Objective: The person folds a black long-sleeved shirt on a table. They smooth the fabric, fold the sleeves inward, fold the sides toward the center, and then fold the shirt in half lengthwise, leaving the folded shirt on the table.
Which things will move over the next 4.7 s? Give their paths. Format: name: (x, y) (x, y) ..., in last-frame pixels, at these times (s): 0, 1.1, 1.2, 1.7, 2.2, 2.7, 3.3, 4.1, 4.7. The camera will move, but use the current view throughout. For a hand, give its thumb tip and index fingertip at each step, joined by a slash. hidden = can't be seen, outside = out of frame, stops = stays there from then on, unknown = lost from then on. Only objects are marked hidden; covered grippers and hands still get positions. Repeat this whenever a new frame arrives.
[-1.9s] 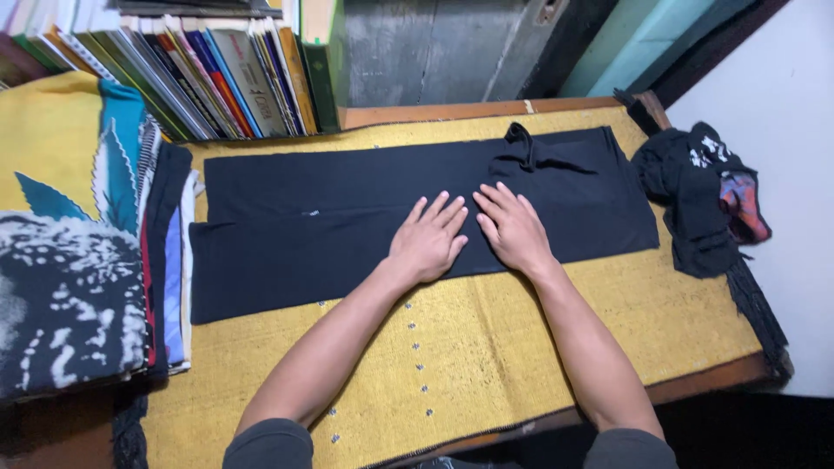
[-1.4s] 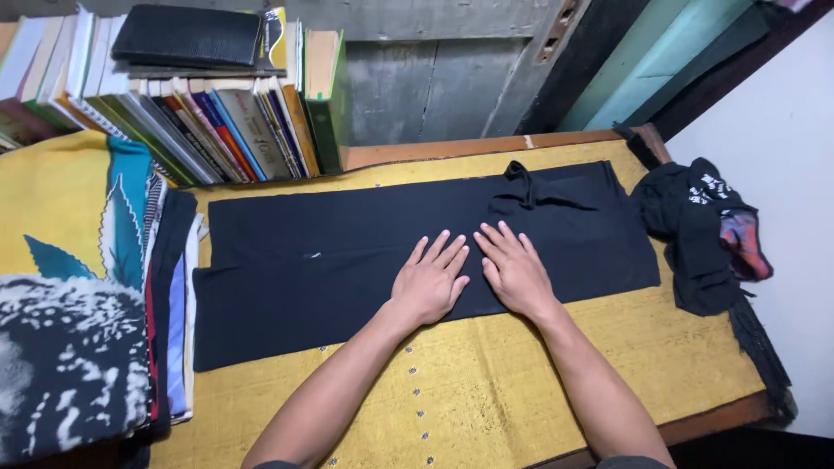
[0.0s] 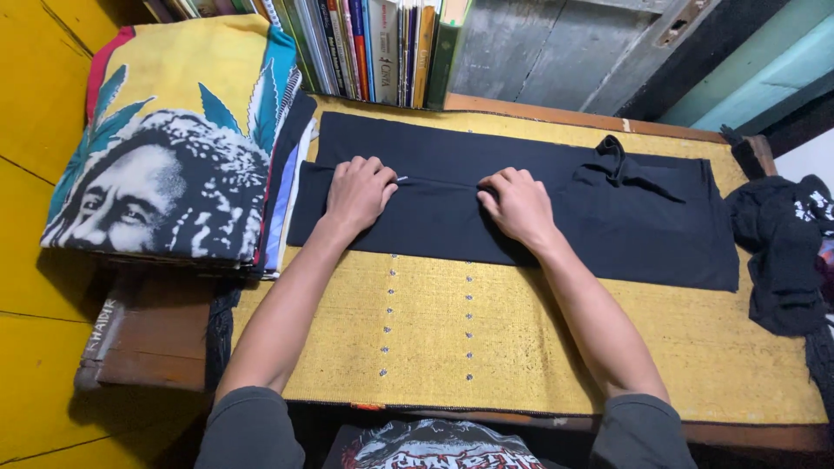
left hand: (394, 188)/(390, 182) (325, 160)/(326, 161) (325, 161)/(326, 163) (334, 166)/(332, 165) (333, 159)/(322, 161) (331, 156)/(327, 160) (372, 208)/(367, 182) (363, 206)/(357, 177) (616, 315)/(622, 272)
right hand: (483, 196)/(484, 189) (399, 180)/(409, 175) (400, 178)/(409, 173) (383, 187)/(388, 177) (381, 185)/(387, 179) (384, 181)/(389, 175) (395, 217)/(391, 190) (475, 253)/(481, 216) (668, 294)/(690, 271)

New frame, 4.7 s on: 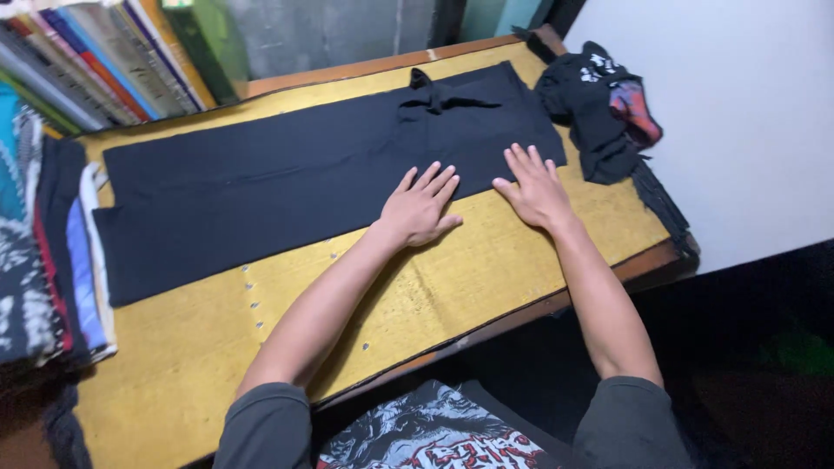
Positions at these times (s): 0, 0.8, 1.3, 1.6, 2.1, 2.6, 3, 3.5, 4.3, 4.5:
left hand: (459, 218)/(454, 179) (552, 188)/(555, 158) (545, 182)/(536, 150) (543, 168)/(533, 142) (541, 164)/(541, 140) (522, 139)/(525, 113) (527, 155)/(531, 132) (526, 189)/(534, 159) (512, 201)/(516, 170) (535, 207)/(536, 172)
right hand: (496, 181)/(508, 153) (572, 169)/(567, 160) (572, 170)/(564, 159) (575, 171)/(567, 160) (557, 167)/(548, 149) (556, 176)/(550, 153) stops

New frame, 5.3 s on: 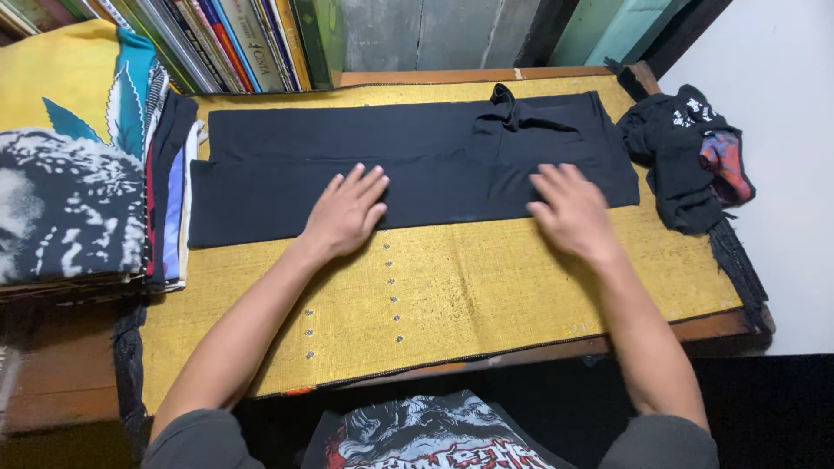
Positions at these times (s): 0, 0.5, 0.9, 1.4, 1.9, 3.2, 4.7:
left hand: (384, 208)/(387, 178) (387, 207)/(382, 179) (389, 203)/(383, 175) (341, 202)/(332, 175) (239, 201)/(226, 174) (296, 228)/(280, 194) (278, 239)/(265, 206)
right hand: (533, 207)/(535, 179) (464, 198)/(465, 165) (465, 165)/(466, 138) (463, 155)/(464, 130) (262, 264)/(260, 217) (370, 230)/(368, 180) (584, 221)/(618, 196)

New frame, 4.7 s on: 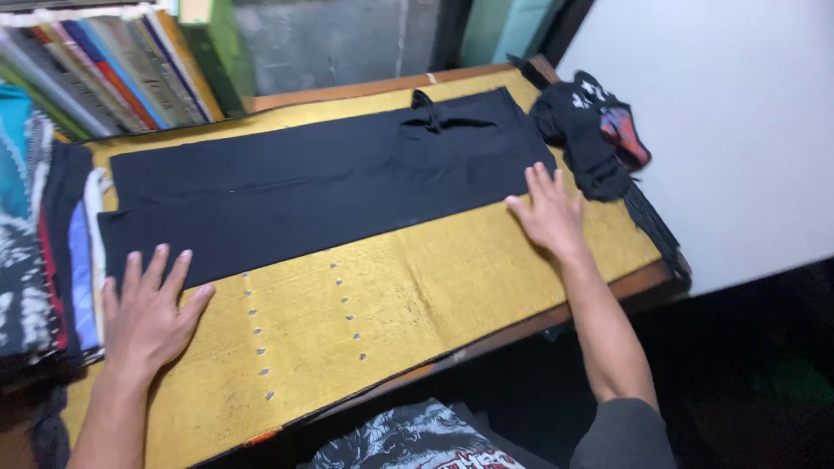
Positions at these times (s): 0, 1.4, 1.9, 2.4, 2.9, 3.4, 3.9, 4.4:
left hand: (208, 289)/(184, 257) (174, 281)/(163, 271) (173, 277)/(164, 267) (150, 293)/(143, 277) (185, 292)/(167, 266) (191, 287)/(174, 260) (180, 281)/(159, 252) (149, 285)/(142, 259)
right hand: (509, 200)/(532, 171) (457, 219)/(461, 184) (465, 192)/(476, 162) (198, 325)/(174, 277) (287, 296)/(274, 250) (441, 225)/(449, 194) (396, 217)/(402, 175) (193, 334)/(178, 279)

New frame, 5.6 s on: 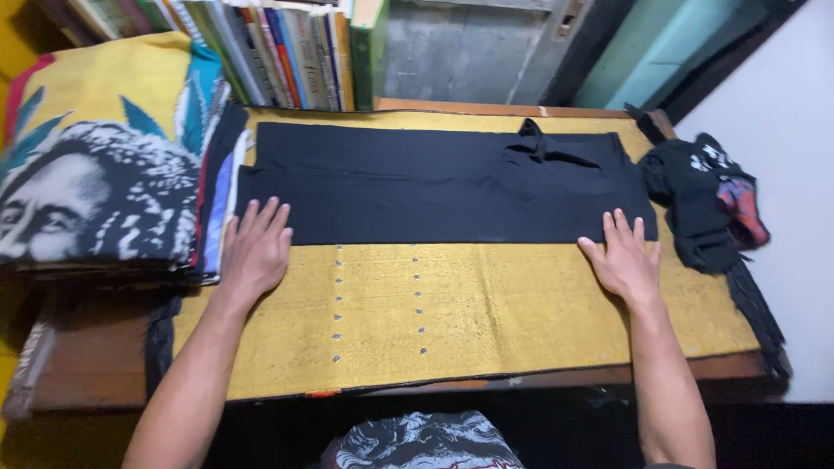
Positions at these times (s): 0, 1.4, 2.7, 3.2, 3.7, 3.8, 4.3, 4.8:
left hand: (285, 232)/(284, 209) (282, 237)/(280, 214) (287, 246)/(274, 221) (294, 243)/(281, 218) (295, 239)/(284, 214) (293, 241)/(281, 217) (274, 243)/(268, 222) (283, 241)/(275, 217)
right hand: (584, 240)/(607, 218) (504, 274)/(512, 239) (335, 291)/(326, 246) (518, 262)/(527, 227) (572, 242)/(588, 218) (523, 235)/(537, 206) (304, 284)/(298, 238) (399, 274)/(398, 233)

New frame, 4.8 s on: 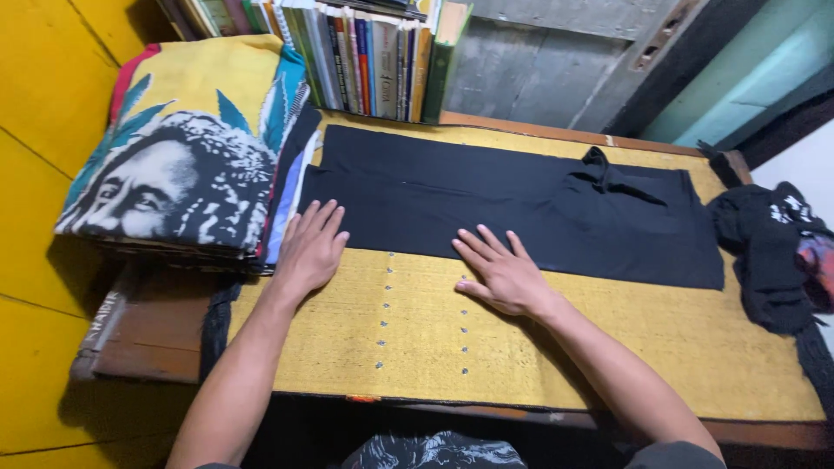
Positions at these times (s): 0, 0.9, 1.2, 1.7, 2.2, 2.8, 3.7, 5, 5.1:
black long-sleeved shirt: (498, 205) (498, 205) (498, 205) (498, 205) (498, 205) (489, 222) (479, 217) (495, 222) (494, 222)
left hand: (343, 236)/(338, 212) (346, 234)/(340, 210) (340, 236)/(335, 212) (337, 239)/(332, 215) (344, 236)/(347, 214) (637, 297)/(654, 277) (704, 298)/(699, 268) (628, 296)/(627, 262) (634, 289)/(636, 260)
right hand: (454, 287)/(456, 246) (651, 278)/(670, 262) (511, 248)/(522, 216) (374, 279)/(372, 238) (538, 285)/(545, 249) (733, 300)/(732, 279) (725, 297)/(723, 290) (688, 282)/(697, 264) (687, 282)/(696, 264)

